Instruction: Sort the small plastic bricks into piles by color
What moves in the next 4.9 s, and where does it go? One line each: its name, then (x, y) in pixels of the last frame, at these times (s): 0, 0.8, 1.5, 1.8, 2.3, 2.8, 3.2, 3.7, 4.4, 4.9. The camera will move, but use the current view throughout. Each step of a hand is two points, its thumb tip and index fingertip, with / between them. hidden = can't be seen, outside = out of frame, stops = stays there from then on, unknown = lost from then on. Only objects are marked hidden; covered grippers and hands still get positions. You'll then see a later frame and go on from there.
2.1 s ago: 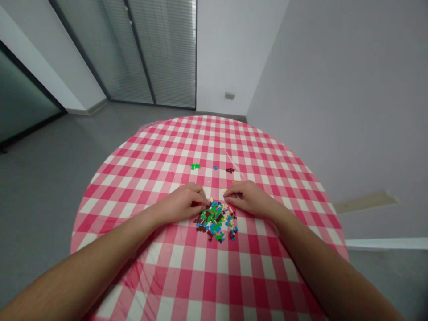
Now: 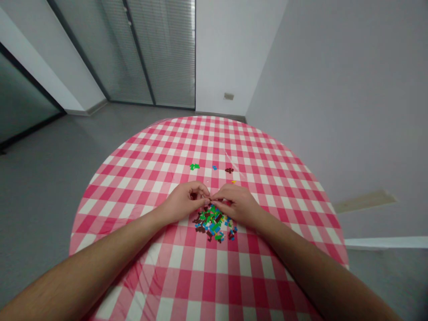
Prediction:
small dark brown brick: (210, 199) (211, 198) (211, 196) (212, 196) (212, 195) (211, 196) (211, 194) (236, 172) (233, 171) (232, 171)
right hand: (213, 202)/(210, 202) (214, 199)/(211, 200) (214, 197)/(211, 199) (214, 197)/(211, 198) (215, 197)/(211, 197) (214, 198)/(211, 199) (215, 195)/(212, 196) (239, 171)/(238, 172) (238, 173)/(234, 172) (236, 175)/(233, 174)

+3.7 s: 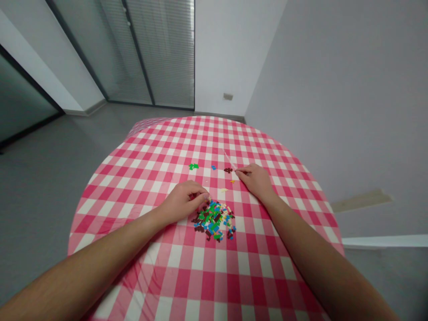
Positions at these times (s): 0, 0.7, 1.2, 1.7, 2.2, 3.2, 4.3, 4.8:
small dark brown brick: hidden hidden hidden (206, 208) (209, 198) (211, 193) stops
left hand: (209, 194)/(208, 204) (204, 193)/(207, 198) (202, 202)/(209, 204) (203, 209)/(208, 213) (208, 200)/(209, 203) (210, 197)/(209, 194) (209, 196)/(209, 198) (209, 195)/(210, 197)
right hand: (238, 171)/(236, 171) (236, 173)/(233, 172) (235, 174)/(232, 173) (230, 181)/(225, 179) (225, 184)/(220, 184) (215, 196)/(210, 195) stops

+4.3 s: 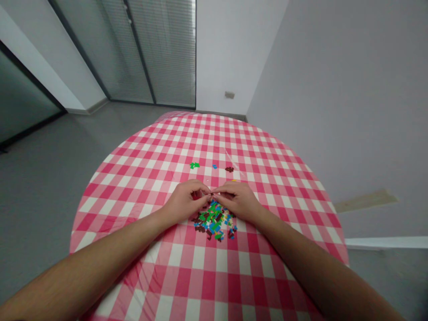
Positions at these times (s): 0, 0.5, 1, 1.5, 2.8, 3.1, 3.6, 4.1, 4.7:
small dark brown brick: (212, 193) (212, 194) (212, 194) (212, 194) (212, 194) (213, 194) (238, 173) (236, 173) (234, 171)
left hand: (210, 196)/(210, 197) (210, 195)/(211, 197) (210, 196)/(212, 195) (211, 195)/(212, 196) (210, 195)/(213, 196) (211, 195)/(213, 195) (210, 196)/(211, 198) (205, 194)/(208, 196) (201, 204)/(207, 208)
right hand: (215, 196)/(210, 195) (215, 195)/(209, 195) (215, 194)/(212, 198) (215, 194)/(211, 198) (215, 196)/(212, 194) (215, 196)/(212, 195) (239, 174)/(238, 174) (239, 176)/(237, 176) (237, 175)/(233, 172)

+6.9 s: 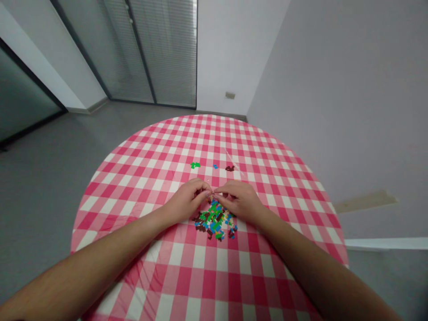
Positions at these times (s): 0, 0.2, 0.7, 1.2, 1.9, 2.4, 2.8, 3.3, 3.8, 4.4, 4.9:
small dark brown brick: (213, 192) (214, 192) (213, 192) (214, 192) (214, 193) (238, 172) (236, 172) (232, 170) hidden hidden hidden
left hand: (210, 191)/(210, 196) (210, 190)/(212, 195) (211, 194)/(213, 195) (211, 192)/(212, 196) (212, 192)/(213, 198) (209, 190)/(211, 197) (209, 191)/(211, 197) (196, 203)/(209, 207) (201, 219)/(207, 221) (203, 215)/(207, 218) (204, 215)/(206, 218)
right hand: (215, 196)/(213, 196) (216, 195)/(213, 196) (217, 193)/(212, 196) (216, 195)/(213, 194) (216, 196)/(212, 197) (239, 173)/(238, 174) (239, 173)/(237, 173) (237, 174)/(232, 171) (231, 197)/(225, 199) (235, 209)/(230, 213) (234, 203)/(232, 203)

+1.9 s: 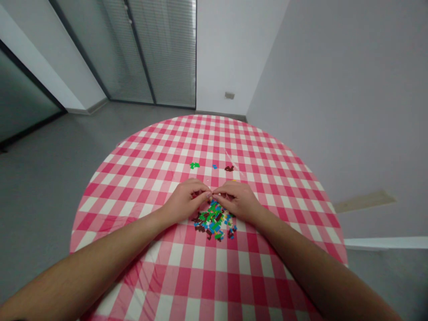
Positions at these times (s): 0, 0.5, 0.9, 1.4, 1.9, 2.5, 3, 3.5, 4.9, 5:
small dark brown brick: (213, 193) (237, 172) (235, 172) (232, 170) hidden hidden hidden hidden hidden hidden
small tan brick: hidden hidden hidden hidden hidden (228, 207) (232, 202) (234, 183) (228, 189) (228, 189)
left hand: (211, 193)/(212, 198) (209, 191)/(210, 197) (208, 191)/(210, 197) (195, 204)/(208, 207) (201, 219)/(206, 221) (203, 215)/(206, 219) (203, 216)/(205, 218) (203, 215)/(205, 218) (207, 199)/(215, 198) (207, 200)/(214, 201)
right hand: (215, 196)/(211, 197) (238, 173)/(237, 174) (239, 173)/(236, 173) (236, 174)/(231, 171) (230, 197)/(224, 200) (234, 209)/(229, 213) (233, 203)/(231, 203) (236, 181)/(232, 177) (234, 189)/(227, 190) (234, 188)/(227, 190)

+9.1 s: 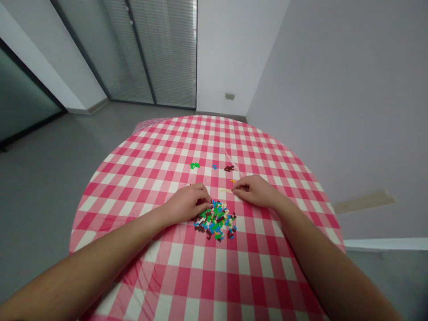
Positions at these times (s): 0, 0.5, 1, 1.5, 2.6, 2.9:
small tan brick: (211, 204) (212, 192) (214, 195) (215, 198) (233, 188) (231, 191)
left hand: (210, 204)/(211, 207) (210, 191)/(210, 195) (212, 195)/(213, 198) (213, 199)/(214, 200) stops
right hand: (236, 191)/(233, 194) (224, 192)/(219, 192) (215, 197)/(212, 196) (216, 198)/(215, 200) (236, 190)/(232, 187) (235, 192)/(233, 194)

